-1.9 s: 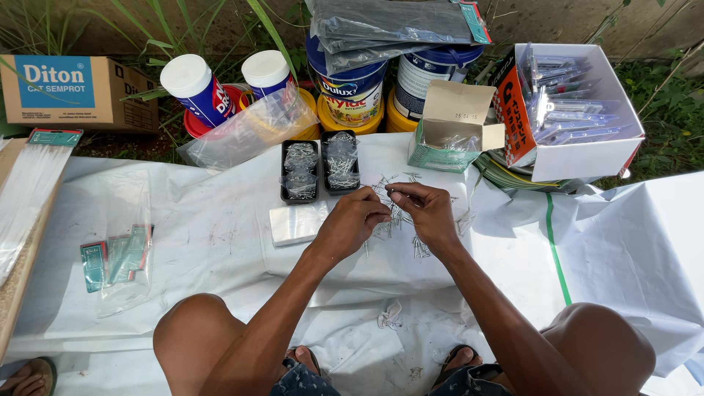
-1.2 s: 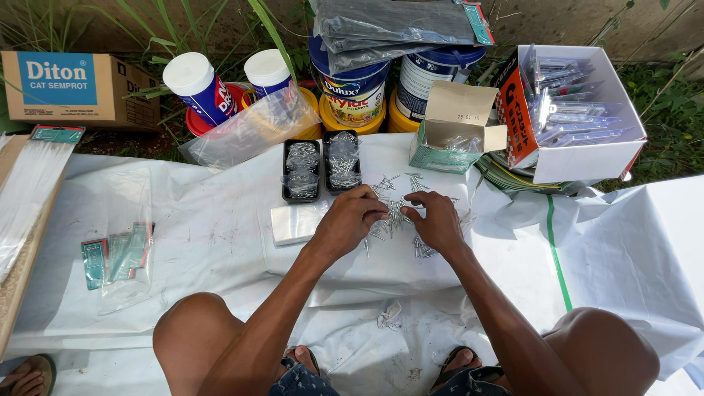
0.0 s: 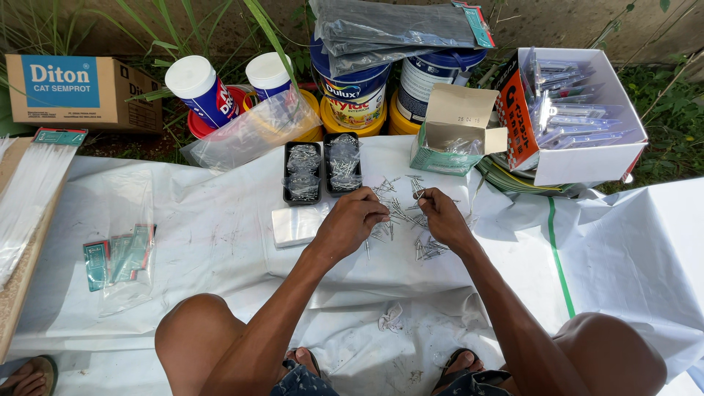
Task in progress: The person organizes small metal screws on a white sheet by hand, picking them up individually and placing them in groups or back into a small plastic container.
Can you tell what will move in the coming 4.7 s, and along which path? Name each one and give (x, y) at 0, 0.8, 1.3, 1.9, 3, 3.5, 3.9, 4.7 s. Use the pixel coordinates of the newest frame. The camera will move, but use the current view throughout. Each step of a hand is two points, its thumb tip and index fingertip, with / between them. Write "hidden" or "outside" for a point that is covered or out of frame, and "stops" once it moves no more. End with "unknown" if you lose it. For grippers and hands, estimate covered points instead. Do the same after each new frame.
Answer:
small silver screw: (419, 194) (392, 199) (390, 208) hidden hidden hidden hidden hidden
small silver screw: hidden hidden hidden (426, 191) (401, 193) hidden hidden hidden
right hand: (423, 202)/(417, 200) (402, 199)/(393, 195) (414, 211)/(396, 207) (427, 194)/(424, 189) (406, 189)/(401, 183) (400, 193)/(391, 188) (398, 217)/(396, 205) (408, 189)/(403, 183)

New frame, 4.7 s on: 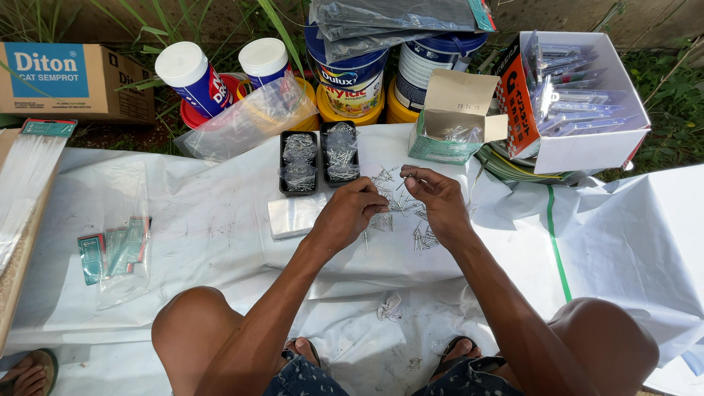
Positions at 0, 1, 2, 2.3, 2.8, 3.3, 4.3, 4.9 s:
small silver screw: (401, 184) (394, 197) (392, 179) hidden hidden hidden hidden hidden
right hand: (407, 180)/(401, 173) (403, 186)/(395, 186) (398, 178)/(395, 174) (402, 182)/(395, 175) (394, 212)/(392, 211) (407, 191)/(408, 188) (393, 188)/(393, 180) (403, 211)/(403, 202)

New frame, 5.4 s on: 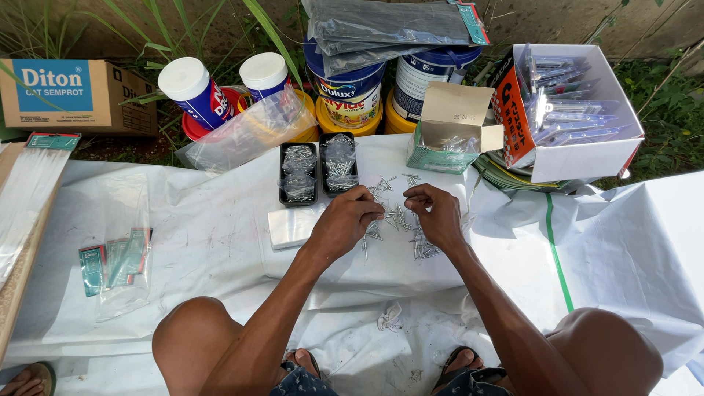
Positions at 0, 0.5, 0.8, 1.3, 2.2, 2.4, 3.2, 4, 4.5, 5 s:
right hand: (406, 203)/(405, 195) (397, 192)/(400, 183) (398, 208)/(396, 203) (411, 224)/(408, 223) (394, 197)/(390, 196) (405, 205)/(404, 203) (412, 215)/(409, 211) (414, 201)/(401, 200) (406, 205)/(390, 202) (398, 195)/(388, 188)

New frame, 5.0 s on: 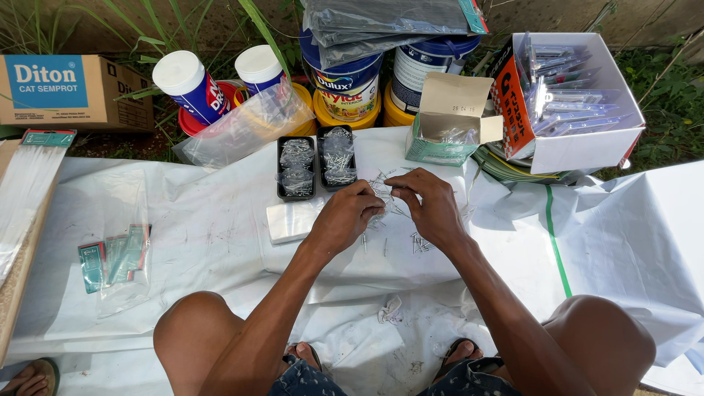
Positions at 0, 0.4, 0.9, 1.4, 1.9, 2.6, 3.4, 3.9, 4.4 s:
left hand: (379, 209)/(384, 209) (378, 207)/(382, 207) (373, 197)/(377, 198) (375, 205)/(378, 206) (372, 207)/(377, 207) (366, 198)/(367, 201) (366, 201)/(368, 203) (372, 205)/(378, 204) (370, 200)/(373, 201)
right hand: (396, 188)/(386, 181) (407, 192)/(399, 189) (386, 247)/(388, 236) (396, 184)/(398, 177) (378, 191)/(378, 188) (372, 244)/(373, 236) (395, 190)/(397, 190) (385, 191)/(374, 185) (382, 224)/(377, 216)

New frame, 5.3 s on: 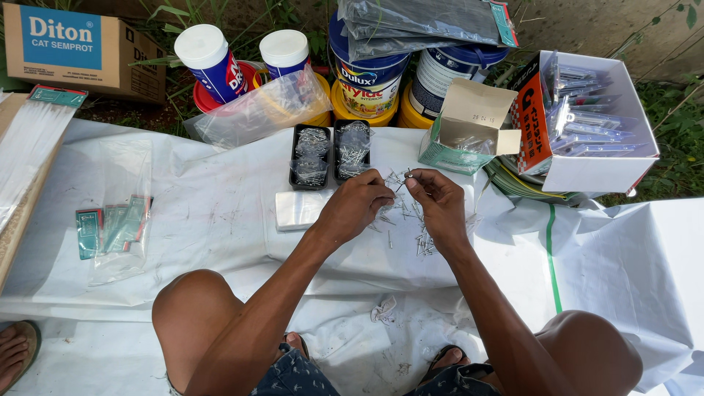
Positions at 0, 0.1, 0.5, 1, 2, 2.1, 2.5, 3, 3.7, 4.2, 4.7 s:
right hand: (407, 179)/(407, 174) (404, 184)/(404, 179) (414, 189)/(401, 184) (396, 235)/(394, 229) (415, 184)/(409, 178) (410, 190)/(401, 186) (412, 183)/(402, 175) (394, 223)/(393, 223) (392, 217)/(393, 217) (416, 176)/(410, 172) (413, 188)/(405, 186)

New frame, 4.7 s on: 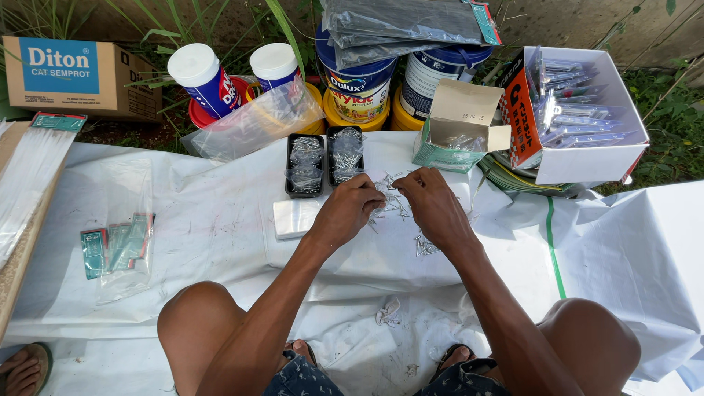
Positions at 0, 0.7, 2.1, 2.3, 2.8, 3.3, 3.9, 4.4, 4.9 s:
small clear plastic bag of screws: (376, 215) (377, 215) (365, 223) (368, 223) (375, 240) (377, 234) (368, 227) (375, 223) (355, 201)
left hand: (380, 203)/(385, 202) (381, 204)/(387, 204) (366, 211)/(369, 211) (369, 209)/(370, 210) (373, 232)/(376, 233) (373, 224)/(379, 225) (372, 219)/(376, 219) (380, 212)/(384, 213) (360, 189)/(359, 191)
right hand: (404, 190)/(396, 189) (406, 198)/(394, 200) (444, 220)/(440, 216) (448, 220)/(446, 216) (423, 235)/(420, 231) (419, 223)/(418, 218) (393, 195)/(384, 197) (392, 190)/(382, 189) (383, 211)/(373, 195)

